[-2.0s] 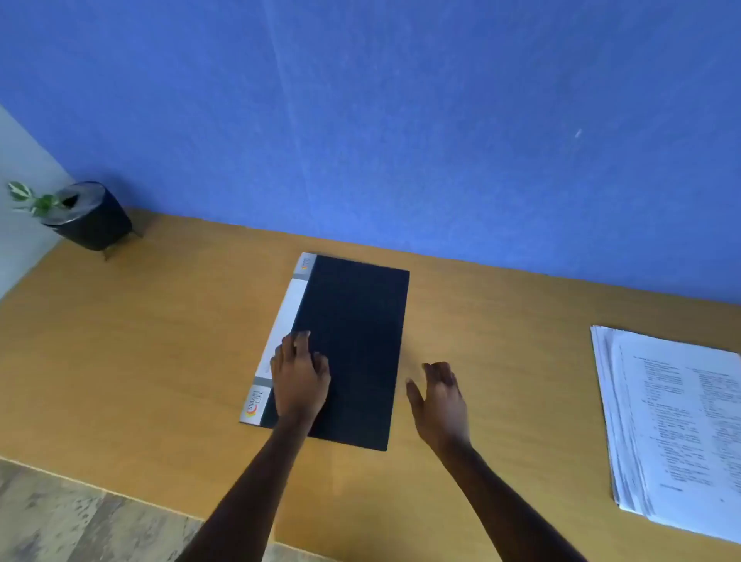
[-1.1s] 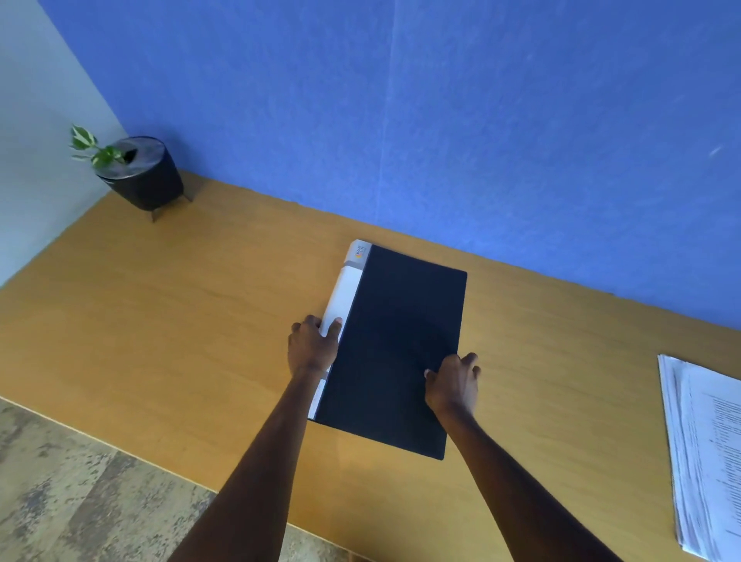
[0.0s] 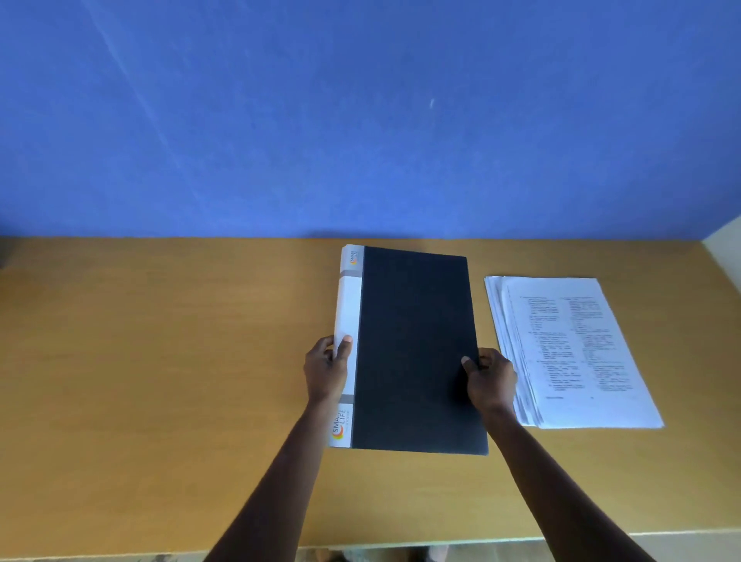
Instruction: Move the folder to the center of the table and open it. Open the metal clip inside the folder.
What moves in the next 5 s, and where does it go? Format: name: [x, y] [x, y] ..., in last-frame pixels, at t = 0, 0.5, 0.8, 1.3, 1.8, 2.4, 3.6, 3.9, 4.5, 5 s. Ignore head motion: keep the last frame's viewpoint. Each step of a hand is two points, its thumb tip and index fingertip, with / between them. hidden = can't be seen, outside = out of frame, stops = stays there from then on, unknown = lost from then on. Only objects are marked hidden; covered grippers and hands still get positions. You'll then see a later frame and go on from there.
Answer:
black folder: [408, 348] [424, 363] [425, 364] [429, 357] [366, 364] [338, 365] [344, 362] stops
left hand: [348, 338]/[349, 348] [367, 353]/[362, 363] [367, 355]/[356, 364] [361, 351]/[357, 371] [255, 269]/[294, 269] [199, 330]/[200, 304] [272, 357]/[276, 341] [348, 371]/[347, 372] [358, 377]/[344, 374] [362, 373]/[342, 376]
right hand: [466, 359]/[470, 357] [479, 371]/[482, 372] [480, 370]/[486, 379] [480, 334]/[485, 340] [317, 381]/[304, 355] [406, 407]/[423, 378] [406, 351]/[420, 325] [404, 358]/[416, 333] stops

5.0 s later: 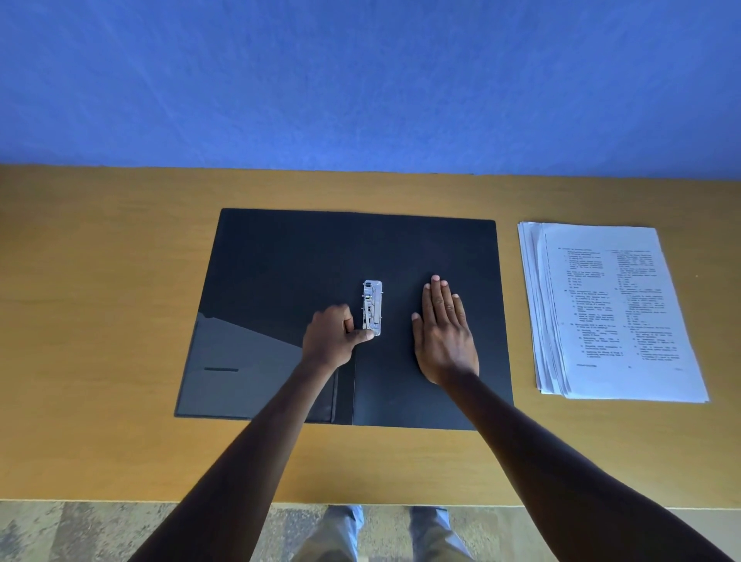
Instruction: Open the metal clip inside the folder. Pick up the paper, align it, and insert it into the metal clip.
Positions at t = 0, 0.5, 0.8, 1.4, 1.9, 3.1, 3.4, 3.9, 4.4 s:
stack of printed papers: [608, 311] [608, 311] [608, 311] [608, 311] [608, 311] [595, 313] [593, 312] [584, 311] [592, 310]
left hand: [372, 331]/[350, 334] [377, 300]/[347, 318] [373, 264]/[338, 288] [358, 270]/[346, 283] [377, 272]/[360, 296] [551, 306]/[544, 307] [551, 309]/[559, 310] [559, 312]/[554, 304] [559, 307]/[554, 303]
right hand: [420, 316]/[435, 287] [420, 316]/[435, 288] [421, 315]/[436, 288] [420, 314]/[434, 287] [449, 301]/[460, 275] [649, 297]/[670, 311] [635, 297]/[658, 306] [636, 290]/[656, 298] [626, 284]/[638, 296]

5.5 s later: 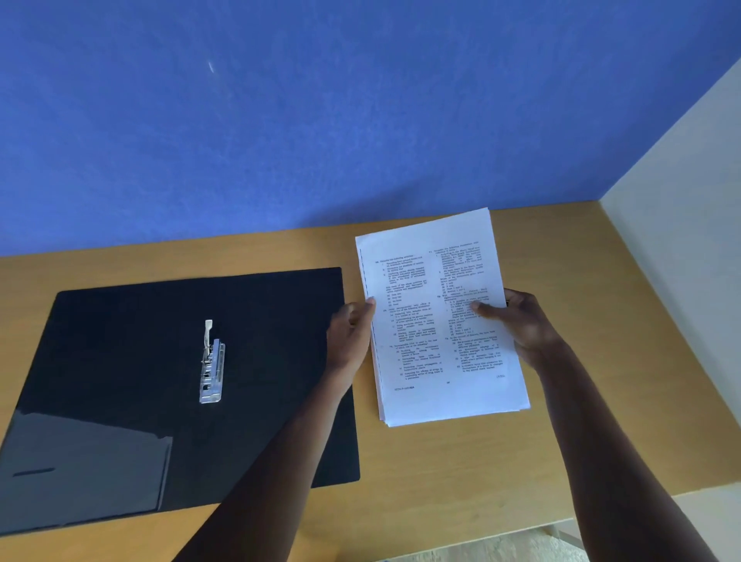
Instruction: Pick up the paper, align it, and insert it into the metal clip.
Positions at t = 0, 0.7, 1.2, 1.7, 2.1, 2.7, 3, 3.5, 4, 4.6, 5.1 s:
stack of printed papers: [440, 317] [444, 293] [469, 283] [471, 272] [468, 274] [464, 284] [467, 287] [422, 260] [328, 332] [282, 362] [267, 383]
left hand: [376, 299]/[378, 314] [394, 276]/[402, 267] [410, 294]/[412, 284] [406, 273]/[414, 267] [409, 274]/[414, 269] [403, 282]/[406, 273] [405, 283]/[408, 274] [363, 259]/[369, 249] [283, 319]/[290, 308] [233, 362]/[246, 359] [218, 408]/[197, 414]
right hand: [471, 308]/[467, 299] [483, 289]/[478, 274] [507, 290]/[501, 274] [502, 315]/[496, 299] [493, 321]/[488, 308] [486, 328]/[484, 315] [485, 330]/[483, 316] [466, 311]/[460, 300] [381, 325]/[375, 323] [343, 349]/[333, 354] [332, 377]/[322, 380]

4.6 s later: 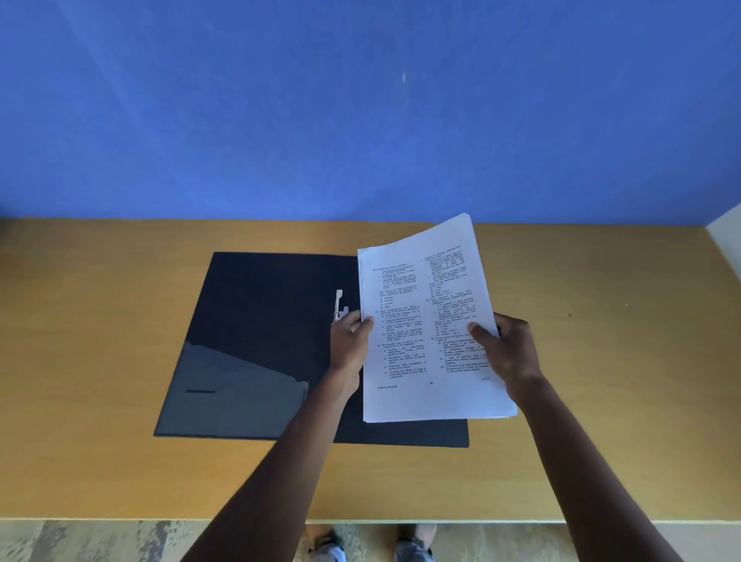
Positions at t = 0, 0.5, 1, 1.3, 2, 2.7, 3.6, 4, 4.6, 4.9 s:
stack of printed papers: [430, 326] [411, 344] [409, 342] [412, 342] [402, 341] stops
metal lever clip: [340, 313] [340, 313] [340, 313] [340, 313] [340, 313] [340, 313] [340, 313] [339, 332] stops
left hand: [370, 325]/[380, 324] [348, 363]/[337, 363] [341, 363]/[343, 366] [342, 362]/[344, 373] [336, 358]/[337, 373] [341, 354]/[341, 364] [324, 340]/[332, 347] [332, 281]/[333, 302] [334, 327]/[336, 327] [333, 337]/[335, 330]
right hand: [471, 326]/[463, 328] [449, 352]/[444, 352] [447, 352]/[442, 351] [449, 354]/[443, 352] [437, 351]/[432, 346] [443, 319]/[457, 314] [389, 337]/[404, 312] stops

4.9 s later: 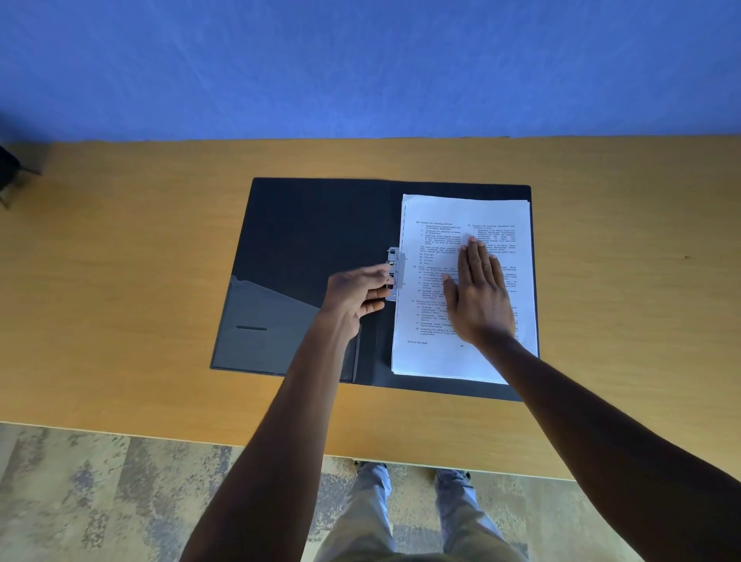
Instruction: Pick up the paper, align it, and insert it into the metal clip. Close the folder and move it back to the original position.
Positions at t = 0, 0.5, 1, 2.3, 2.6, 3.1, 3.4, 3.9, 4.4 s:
black folder: [382, 284] [382, 284] [382, 284] [363, 282] [385, 293] [466, 288] [471, 290] [462, 290] [464, 289]
left hand: [389, 277]/[391, 270] [392, 292]/[366, 293] [342, 288]/[327, 293] [220, 252]/[225, 275] [270, 232]/[304, 239] [400, 284]/[397, 287] [402, 292]/[385, 288] [409, 285]/[378, 273] [401, 275]/[394, 274]
right hand: [451, 278]/[471, 249] [450, 277]/[471, 249] [449, 277]/[471, 248] [452, 276]/[469, 249] [480, 254]/[469, 265] [556, 237]/[506, 255] [546, 273]/[536, 272] [521, 296]/[541, 297] [519, 298]/[545, 292]

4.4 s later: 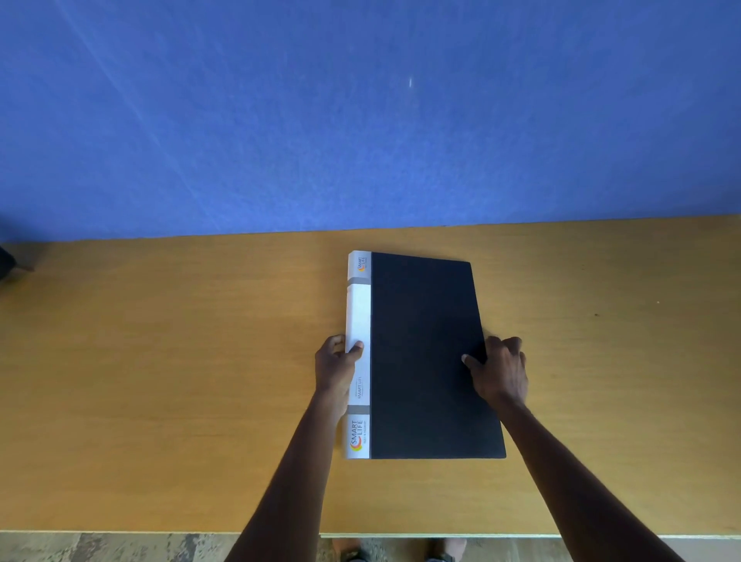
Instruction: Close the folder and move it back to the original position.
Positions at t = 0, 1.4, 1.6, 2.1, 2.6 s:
black folder: [419, 353] [249, 343] [246, 334] [237, 328] [237, 326]
left hand: [361, 344]/[356, 343] [192, 337]/[188, 337] [185, 328]/[182, 337] [177, 317]/[163, 333] [178, 317]/[159, 333]
right hand: [466, 358]/[488, 352] [307, 327]/[298, 321] [300, 324]/[296, 324] [294, 320]/[296, 319] [290, 316]/[300, 311]

